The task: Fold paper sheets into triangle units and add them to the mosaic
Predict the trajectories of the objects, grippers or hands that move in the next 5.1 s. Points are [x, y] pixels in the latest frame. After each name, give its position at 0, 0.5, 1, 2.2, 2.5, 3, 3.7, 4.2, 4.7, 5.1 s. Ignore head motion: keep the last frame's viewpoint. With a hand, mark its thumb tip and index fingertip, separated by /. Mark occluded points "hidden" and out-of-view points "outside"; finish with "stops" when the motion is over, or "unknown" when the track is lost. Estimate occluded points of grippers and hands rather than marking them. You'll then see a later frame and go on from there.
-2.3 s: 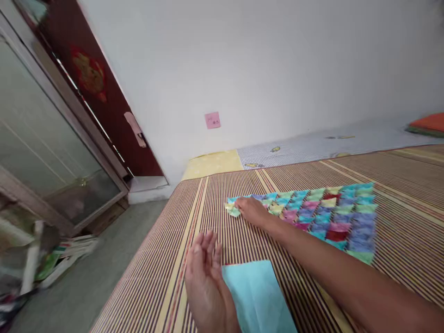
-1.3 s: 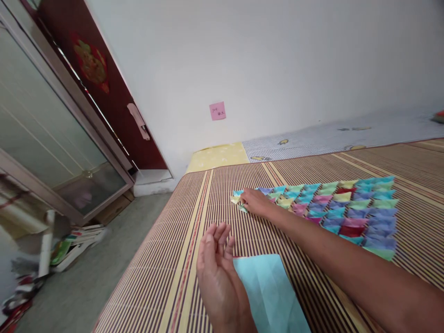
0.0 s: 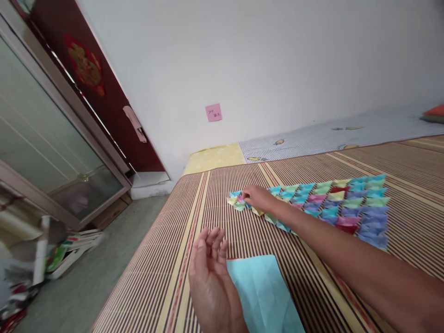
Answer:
yellow folded paper unit: [232, 201] [232, 200] hidden [231, 198] [231, 198] [231, 198] [232, 199] [234, 198] [236, 196] [239, 195]
left hand: [201, 239]/[206, 229] [203, 237]/[208, 230] [202, 237]/[205, 230] [204, 239]/[204, 234] [221, 207]/[218, 205] [219, 196]/[214, 192] [226, 197]/[223, 192] [225, 197]/[222, 190] unknown

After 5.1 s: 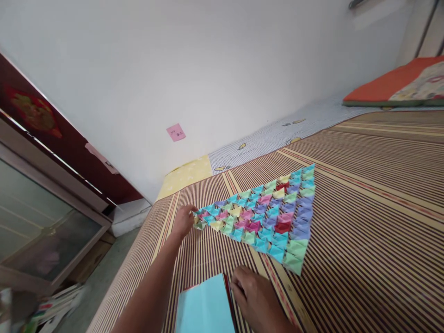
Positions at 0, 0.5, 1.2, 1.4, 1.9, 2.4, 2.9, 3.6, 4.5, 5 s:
left hand: [199, 212]/[197, 205] [200, 226]/[199, 220] stops

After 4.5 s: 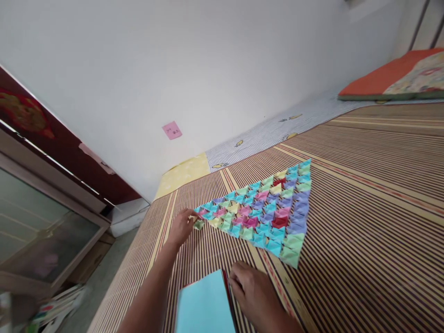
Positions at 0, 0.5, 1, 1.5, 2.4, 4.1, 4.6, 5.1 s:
light blue paper sheet: [204, 306] [204, 306] [204, 306] [204, 306] [204, 306] [208, 294] [217, 297] [221, 240]
left hand: [199, 217]/[198, 211] [197, 228]/[195, 222] unknown
right hand: [235, 277]/[234, 286] [235, 277]/[234, 285] [237, 277]/[234, 285] [236, 277]/[234, 284] [233, 276]/[234, 285] [219, 302]/[225, 308] [233, 284]/[244, 283] [239, 225]/[243, 231]

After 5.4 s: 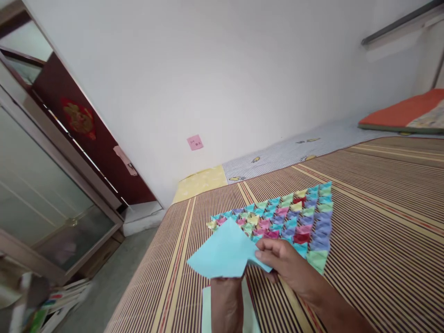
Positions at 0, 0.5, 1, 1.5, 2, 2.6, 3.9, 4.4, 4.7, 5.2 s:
light blue paper sheet: [228, 253] [237, 260] [236, 262] [235, 258] [236, 262] [237, 264] [256, 270] [257, 271] [262, 266] [251, 268]
left hand: [239, 251]/[233, 241] [239, 249]/[236, 240] [222, 250]/[222, 243] [227, 251]/[228, 241] [233, 252]/[231, 243] [236, 252]/[231, 244] [257, 254]/[250, 249] [248, 250]/[250, 255] [213, 254]/[221, 263] [257, 254]/[251, 247]
right hand: [250, 250]/[258, 261] [242, 245]/[246, 250] [255, 247]/[270, 260] [254, 254]/[265, 266] [252, 249]/[264, 264] [252, 249]/[266, 266] [266, 239]/[276, 254] [263, 240]/[276, 258] [266, 237]/[278, 254] [258, 242]/[268, 255]

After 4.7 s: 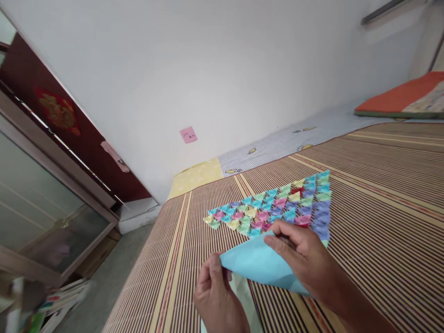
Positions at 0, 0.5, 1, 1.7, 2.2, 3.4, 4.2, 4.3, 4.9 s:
light blue paper sheet: [262, 262] [251, 264] [213, 265] [229, 264] [225, 268] [223, 262] [226, 262] [226, 261] [234, 260]
left hand: [210, 253]/[218, 262] [256, 251]/[250, 242] [214, 251]/[211, 249] [238, 254]/[233, 262] [227, 256]/[219, 251] [234, 253]/[226, 240] [236, 255]/[230, 246] [237, 254]/[229, 245] [245, 254]/[234, 241]
right hand: [266, 232]/[278, 249] [257, 238]/[268, 251] [253, 278]/[267, 298] [241, 288]/[249, 298] [246, 268]/[251, 282] [246, 264]/[251, 281] [248, 276]/[235, 292] [246, 270]/[235, 282] [250, 246]/[257, 260]

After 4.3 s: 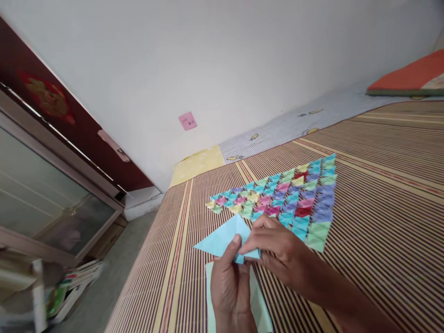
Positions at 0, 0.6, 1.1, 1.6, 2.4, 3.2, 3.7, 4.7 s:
light blue paper sheet: [230, 241] [238, 240] [238, 241] [236, 241] [238, 245] [238, 246] [242, 244] [245, 248]
left hand: [240, 235]/[232, 227] [248, 235]/[238, 223] [244, 236]/[235, 221] [241, 236]/[232, 225] [248, 233]/[243, 233] [246, 234]/[235, 224] [251, 235]/[239, 222] [258, 240]/[252, 236]
right hand: [249, 249]/[239, 259] [254, 227]/[261, 240] [256, 227]/[267, 240] [257, 225]/[270, 239] [257, 224]/[269, 238] [257, 225]/[270, 237] [256, 224]/[274, 238] [272, 229]/[269, 227]

